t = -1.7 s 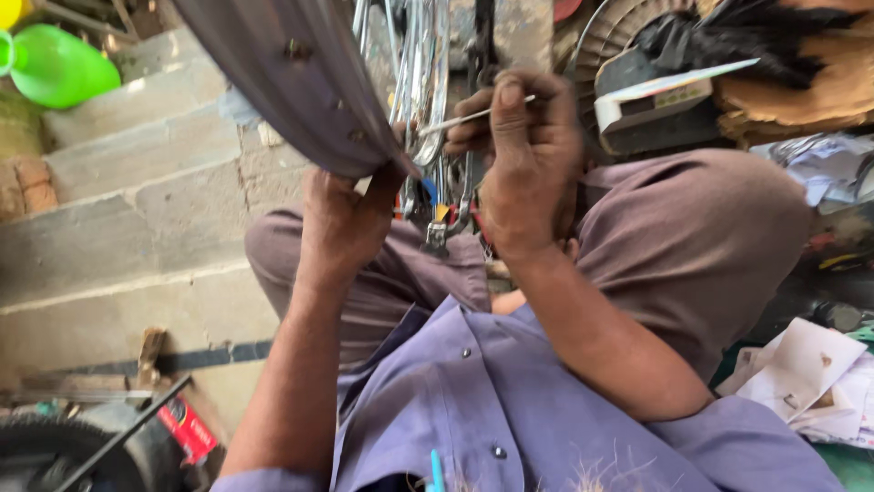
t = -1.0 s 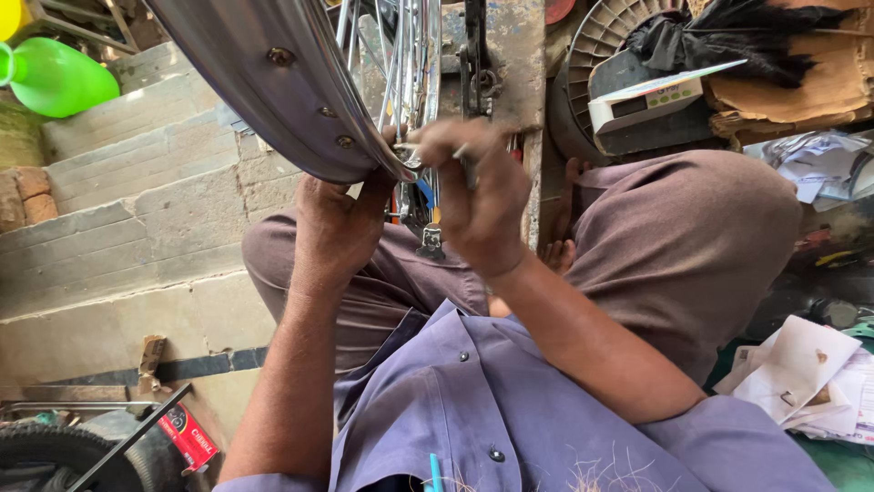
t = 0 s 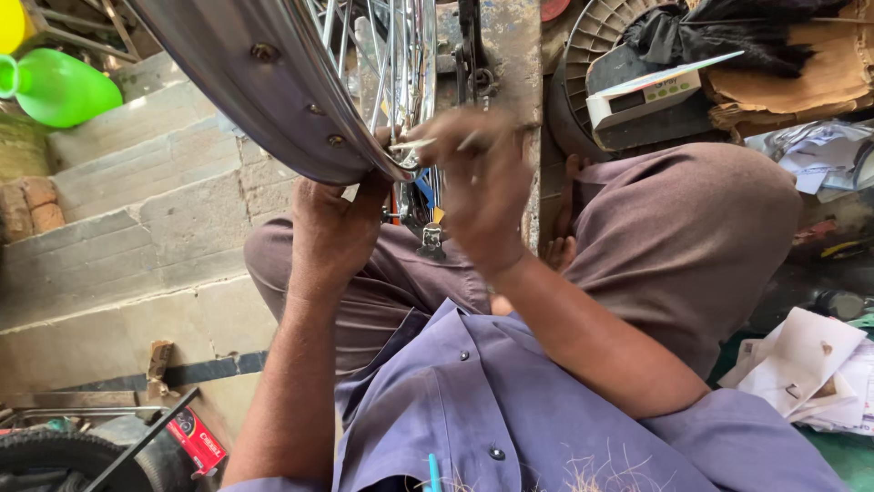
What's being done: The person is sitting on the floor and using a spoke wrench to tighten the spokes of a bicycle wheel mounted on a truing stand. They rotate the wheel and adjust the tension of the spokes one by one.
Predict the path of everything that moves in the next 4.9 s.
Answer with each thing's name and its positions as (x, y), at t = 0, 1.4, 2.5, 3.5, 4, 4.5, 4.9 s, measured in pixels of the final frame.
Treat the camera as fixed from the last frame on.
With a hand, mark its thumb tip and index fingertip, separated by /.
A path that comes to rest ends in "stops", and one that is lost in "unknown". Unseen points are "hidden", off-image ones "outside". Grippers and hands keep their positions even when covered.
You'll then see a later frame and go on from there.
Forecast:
silver spoked wheel: (298, 79) (280, 68) (286, 73) outside outside outside outside
small metal spoke wrench: (434, 142) (424, 154) (431, 152) (454, 113) (426, 122) (442, 132) (447, 114)
left hand: (389, 168)/(390, 141) (383, 175)/(381, 140) (390, 168)/(392, 142) (399, 165)/(399, 157) (400, 163)/(399, 148) (405, 160)/(405, 147) (409, 160)/(407, 142)
right hand: (447, 125)/(451, 115) (429, 143)/(434, 131) (432, 145)/(425, 128) (491, 86)/(482, 84) (447, 78)/(431, 74) (443, 138)/(439, 136) (472, 72)/(456, 68)

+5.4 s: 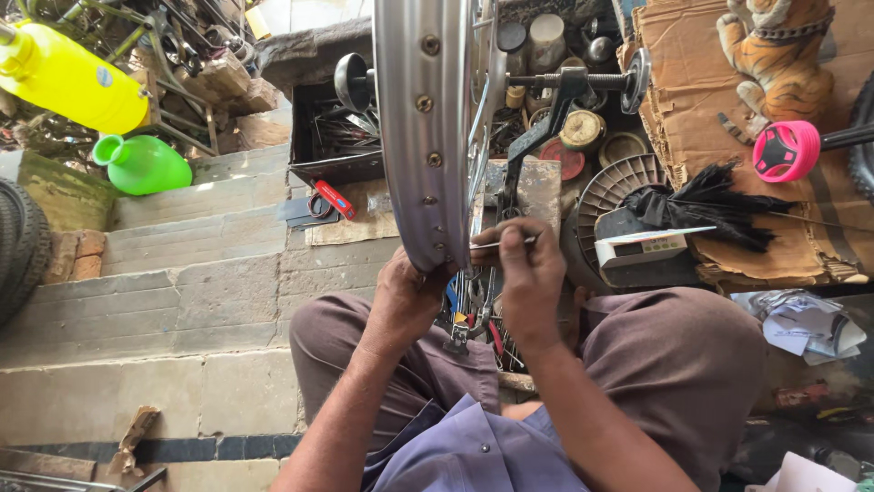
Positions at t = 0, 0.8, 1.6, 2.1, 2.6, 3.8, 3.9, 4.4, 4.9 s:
silver spoked wheel: (434, 120) (466, 108) (455, 108) (451, 114) (450, 121) (399, 150) (400, 150) (476, 101) (500, 90)
small metal spoke wrench: (497, 245) (512, 246) (492, 262) (496, 231) (496, 263) (485, 248) (483, 249) hidden hidden
left hand: (454, 264)/(451, 251) (464, 260)/(465, 249) (460, 259)/(460, 248) (457, 260)/(459, 246) (454, 259)/(457, 247) (438, 262)/(441, 236) (438, 262)/(440, 242) (458, 259)/(462, 240) (468, 237)/(457, 243)
right hand: (509, 230)/(504, 227) (512, 235)/(506, 234) (491, 251)/(490, 247) (506, 204)/(496, 200) (484, 258)/(481, 250) (512, 242)/(499, 228) (502, 241)/(493, 227) (484, 239)/(471, 240) (492, 237)/(488, 240)

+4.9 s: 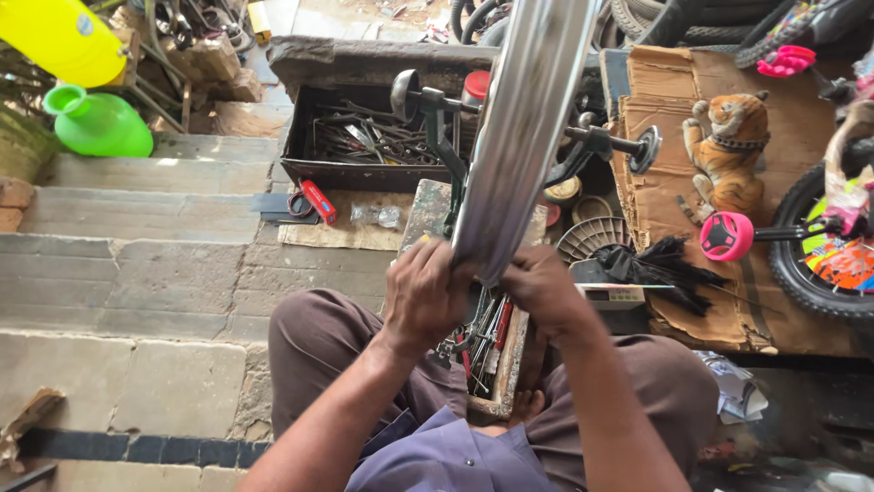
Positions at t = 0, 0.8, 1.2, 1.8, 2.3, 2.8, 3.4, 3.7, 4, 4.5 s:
silver spoked wheel: (522, 134) (527, 142) (538, 132) (547, 131) (556, 142) (519, 143) (474, 134) (479, 135) (471, 139) (478, 137)
left hand: (471, 257)/(459, 261) (460, 268)/(461, 250) (499, 190)/(487, 213) (471, 267)/(468, 257) (512, 223)/(492, 244) (463, 123)/(462, 85) (469, 120)/(468, 119) (458, 125)/(457, 130) (466, 132)/(466, 121) (461, 123)/(455, 128)
right hand: (485, 262)/(480, 265) (465, 255)/(468, 242) (514, 233)/(499, 229) (476, 247)/(476, 236) (513, 249)/(510, 253) (494, 263)/(489, 266) (473, 275)/(453, 274) stops

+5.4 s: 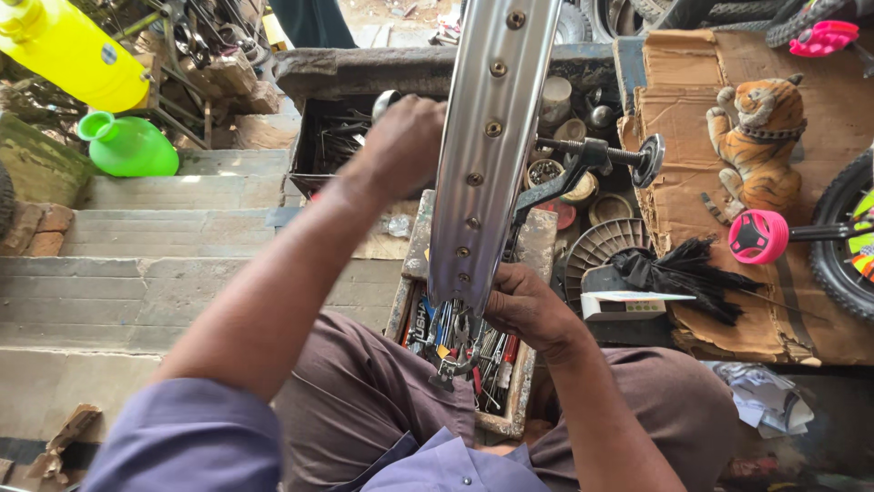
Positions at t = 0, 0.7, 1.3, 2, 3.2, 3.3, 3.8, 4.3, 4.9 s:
silver spoked wheel: (489, 148) (502, 150) (533, 136) (485, 184) (383, 177) (393, 166) (454, 143) (482, 155) (492, 162)
left hand: (466, 123)/(471, 127) (443, 131)/(466, 136) (469, 136)/(479, 134) (443, 164)/(445, 113) (413, 305)/(418, 282) (412, 301)/(413, 300) (434, 269)/(439, 264) (453, 291)/(452, 279) (456, 293)/(454, 274)
right hand: (477, 294)/(463, 296) (500, 290)/(488, 285) (537, 138)/(547, 108) (549, 169)/(550, 151) (435, 292)/(435, 273) (436, 298)/(428, 276) (453, 284)/(437, 275) (484, 286)/(477, 277) (481, 281)/(478, 277)

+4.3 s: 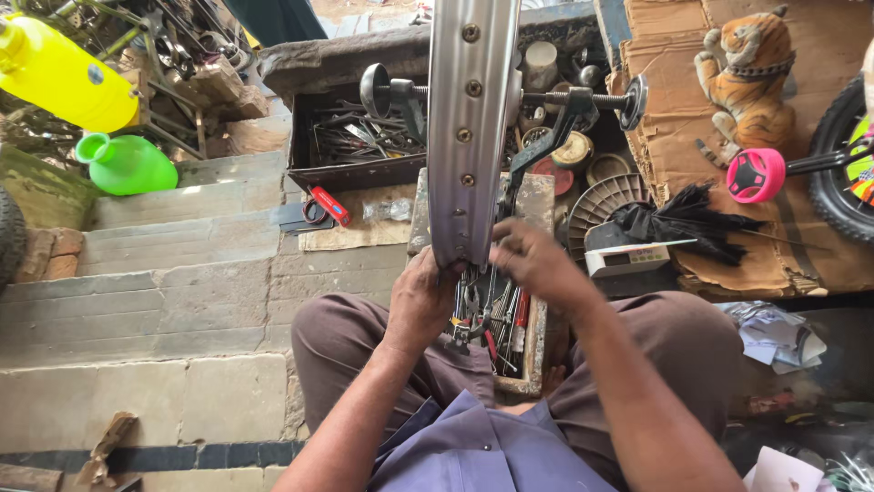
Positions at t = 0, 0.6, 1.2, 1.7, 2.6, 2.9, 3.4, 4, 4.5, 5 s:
silver spoked wheel: (472, 123) (483, 130) (491, 103) (492, 116) (479, 145) (402, 157) (380, 148) (385, 139) (354, 130) (358, 136)
small metal spoke wrench: hidden hidden hidden hidden hidden (470, 258) (455, 247) (473, 246) (488, 245) (480, 253)
left hand: (459, 261)/(456, 249) (462, 263)/(457, 245) (467, 206)/(464, 216) (467, 256)/(459, 247) (458, 234)/(454, 235) (435, 264)/(439, 263) (433, 263)/(433, 238) (406, 269)/(407, 264) (406, 285)/(408, 268) (434, 238)/(438, 232)
right hand: (488, 254)/(481, 246) (486, 251)/(482, 247) (487, 215)/(476, 221) (489, 252)/(487, 247) (484, 249)/(473, 249) (479, 261)/(470, 253) (454, 244)/(448, 235) (437, 264)/(423, 253) (490, 252)/(485, 227) (487, 252)/(477, 235)

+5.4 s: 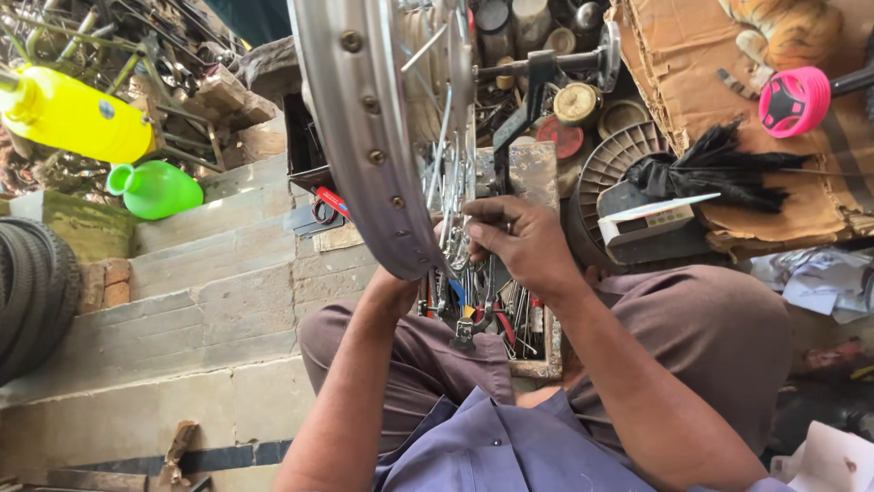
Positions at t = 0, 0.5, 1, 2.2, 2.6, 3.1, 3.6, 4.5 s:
silver spoked wheel: (389, 120) (417, 107) (439, 94) (447, 92) (445, 95) stops
small metal spoke wrench: (472, 224) (480, 221) (498, 206) (500, 211) (501, 214) (501, 210) (499, 215) (501, 203)
left hand: (441, 223)/(451, 211) (460, 228)/(465, 223) (471, 227)/(474, 214) (467, 223)/(474, 220) (465, 225)/(473, 224) (461, 224)/(469, 219) (462, 229)/(471, 225) (458, 228)/(457, 219)
right hand: (471, 227)/(465, 208) (489, 216)/(479, 199) (499, 194)/(492, 185) (491, 209)/(488, 202) (490, 208)/(488, 202) (499, 200)/(493, 198) (496, 194)/(490, 189) (510, 187)/(503, 174)

